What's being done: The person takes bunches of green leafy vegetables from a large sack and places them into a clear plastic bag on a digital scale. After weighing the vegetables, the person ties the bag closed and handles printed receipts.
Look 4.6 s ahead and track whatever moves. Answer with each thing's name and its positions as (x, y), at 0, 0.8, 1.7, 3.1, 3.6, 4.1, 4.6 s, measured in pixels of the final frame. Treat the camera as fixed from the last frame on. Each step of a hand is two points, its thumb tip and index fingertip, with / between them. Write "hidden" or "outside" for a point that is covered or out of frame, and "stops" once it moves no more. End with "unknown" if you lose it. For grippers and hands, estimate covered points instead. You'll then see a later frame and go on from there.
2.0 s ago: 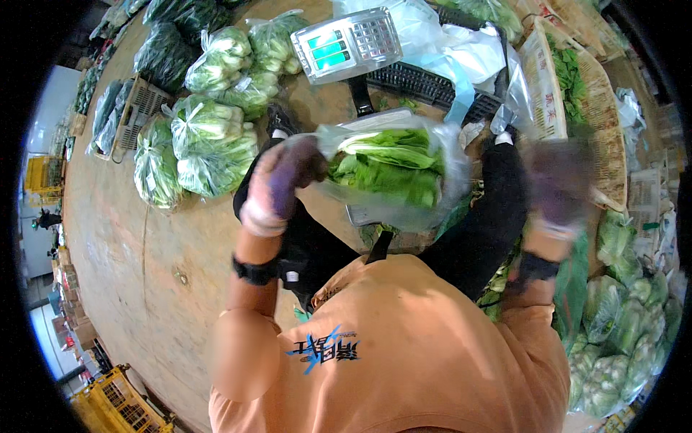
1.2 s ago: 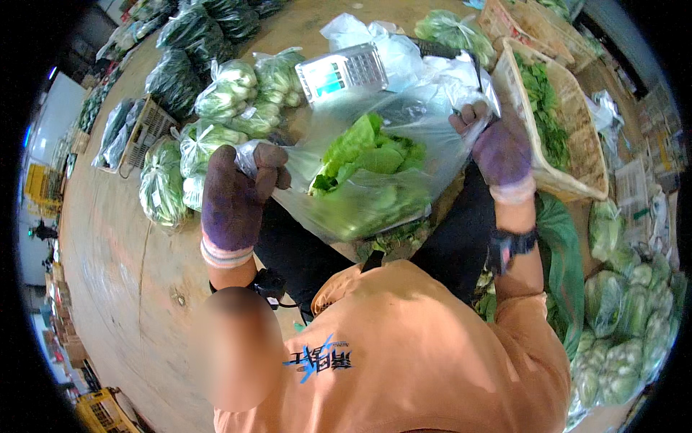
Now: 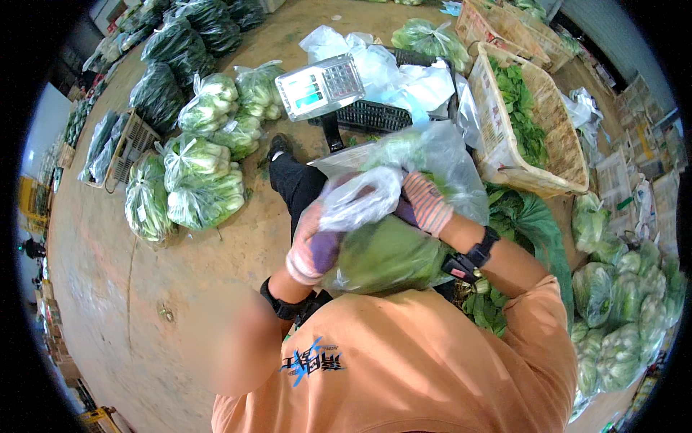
clear plastic bag of leafy greens: (389, 222) (418, 277) (422, 223) (403, 206) (409, 209) (421, 227) (428, 217)
left hand: (350, 199)/(363, 179) (411, 226)/(427, 219) (401, 232)/(402, 228) (338, 251)/(335, 259) (365, 153)/(390, 155) (409, 185)/(412, 169) (413, 174)/(418, 156)
right hand: (385, 188)/(386, 174) (351, 252)/(309, 224) (428, 198)/(419, 176) (548, 146)/(538, 141) (461, 192)/(460, 185) (431, 162)/(421, 156) (375, 190)/(368, 172)

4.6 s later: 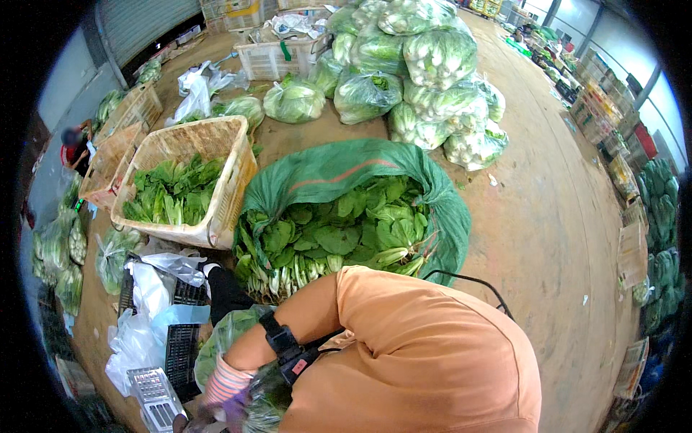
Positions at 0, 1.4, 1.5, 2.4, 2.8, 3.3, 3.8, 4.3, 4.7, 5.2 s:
clear plastic bag of leafy greens: (247, 368) (254, 387) (262, 390) (248, 394) (250, 382) (249, 402) (230, 392) stops
long blue-backed strip of printed labels: (182, 316) (182, 316) (182, 316) (182, 316) (182, 316) (182, 316) (182, 316) (182, 316) (186, 324) (191, 350)
left hand: (210, 388)/(195, 377) (239, 414)/(229, 408) (230, 414)/(216, 408) (239, 420)/(226, 412) (273, 432)/(266, 429) (239, 427)/(222, 421) (229, 395)/(217, 396) (218, 398)/(213, 400) (183, 373)/(180, 369) (186, 353)/(193, 340)
right hand: (227, 424)/(215, 421) (216, 399)/(210, 403) (222, 402)/(216, 405) (217, 381)/(204, 387) (226, 338)/(223, 345) (220, 382)/(209, 376) (208, 389)/(200, 390) (217, 279)/(214, 271) (181, 310)/(181, 310) (223, 337)/(219, 332)

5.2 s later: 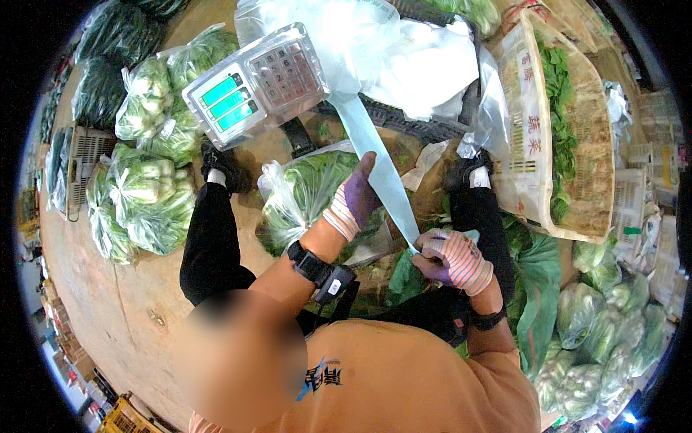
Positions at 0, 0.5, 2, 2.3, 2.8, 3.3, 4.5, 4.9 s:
long blue-backed strip of printed labels: (381, 173) (416, 227) (348, 354) (339, 349) (343, 352) (343, 349) (306, 351) (301, 336)
left hand: (371, 156)/(391, 166) (390, 183)/(385, 171) (344, 363)/(353, 329) (327, 343)/(336, 331) (327, 349)/(337, 338) (339, 369)/(349, 352) (309, 344)/(307, 334) (308, 344)/(307, 335)
right hand: (421, 261)/(428, 255) (501, 319)/(498, 306) (369, 332)/(357, 305) (358, 345)/(342, 318) (348, 331)/(341, 309) (365, 301)/(362, 280) (304, 343)/(301, 328) (317, 312)/(315, 303)

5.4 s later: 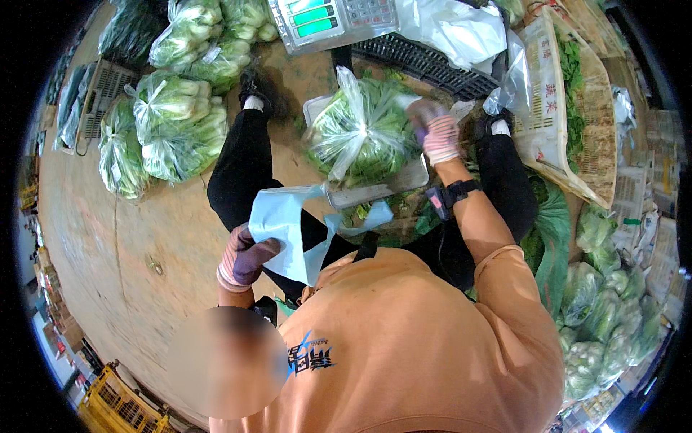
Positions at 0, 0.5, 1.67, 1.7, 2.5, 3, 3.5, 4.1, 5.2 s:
clear plastic bag of leafy greens: (362, 130) (362, 130) (262, 123) (241, 123) hidden hidden hidden hidden hidden
long blue-backed strip of printed labels: (287, 225) (254, 222) (246, 227) (239, 222) (239, 213) (340, 215) (363, 206) (359, 209) (379, 213)
small white sticker label: (408, 103) (397, 121) hidden hidden hidden hidden hidden hidden hidden
left hand: (274, 251)/(279, 240) (233, 236)/(236, 217) (245, 242)/(250, 212) (244, 244)/(247, 212) (245, 230)/(241, 197) (348, 251)/(354, 220) (368, 279)/(380, 256) (374, 270)/(382, 248) (379, 279)/(389, 247)
right hand: (415, 117)/(414, 107) (394, 212)/(390, 197) outside outside (276, 111)/(275, 127) (382, 195)/(368, 157) (387, 224)/(379, 186) (382, 223)/(372, 193) (405, 201)/(393, 173)

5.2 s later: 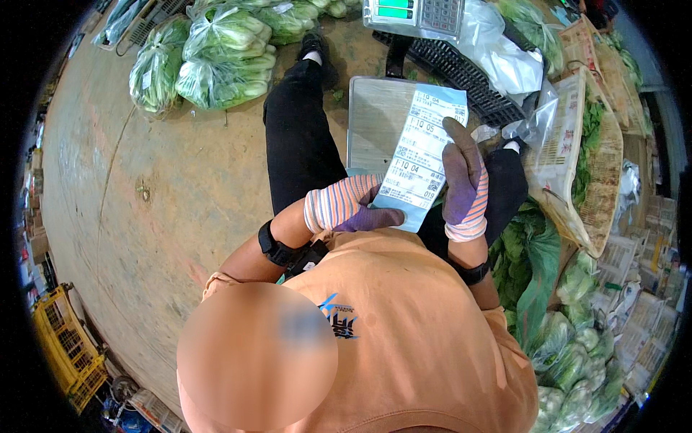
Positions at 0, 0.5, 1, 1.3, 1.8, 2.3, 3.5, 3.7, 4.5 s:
long blue-backed strip of printed labels: (422, 158) (419, 156) (417, 156) (415, 153) (414, 139) (411, 139) (351, 127) (250, 116) (270, 7)
left hand: (401, 224)/(417, 199) (400, 225)/(418, 199) (399, 225)/(417, 198) (396, 225)/(415, 197) (393, 194)/(409, 172) (381, 179)/(397, 177) (335, 155)/(347, 150) (213, 128)/(219, 103) (234, 3)/outside
right hand: (448, 154)/(446, 126) (446, 150)/(443, 125) (441, 150)/(438, 123) (436, 150)/(434, 122) (429, 155)/(427, 128) (425, 161)/(424, 130) (442, 169)/(445, 139) (491, 194)/(498, 176) (553, 149)/(554, 139)

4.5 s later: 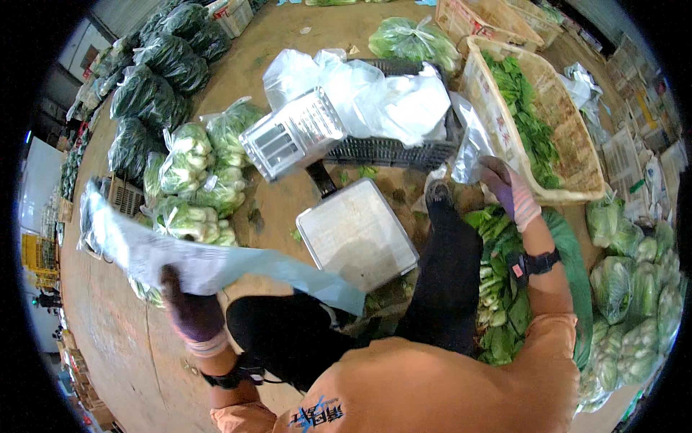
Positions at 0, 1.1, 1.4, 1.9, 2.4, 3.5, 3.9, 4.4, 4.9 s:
long blue-backed strip of printed labels: (184, 260) (311, 168) (315, 173) (310, 176) (312, 179) (423, 259) (396, 212) (398, 240) (295, 173)
shorter blue-backed strip of printed labels: hidden hidden hidden (360, 138) (374, 119) (392, 210) (334, 181) (370, 188) (385, 120)
pile of empty plastic bags: (368, 97) (356, 102) (358, 85) (358, 96) (358, 89) stops
left hand: (161, 279)/(167, 251) (313, 188)/(319, 180) (317, 195)/(322, 184) (313, 200)/(318, 187) (313, 198)/(318, 191) (356, 237)/(382, 223) (317, 199)/(327, 192) (350, 245)/(361, 239) (288, 176)/(298, 167)
right hand: (485, 173)/(482, 160) (419, 106)/(430, 108) (363, 100)/(349, 94) (373, 125)/(372, 120) (387, 116)/(378, 110) (405, 225)/(390, 208) (402, 183)/(392, 161) (394, 130)/(373, 128) (394, 140)/(386, 115)

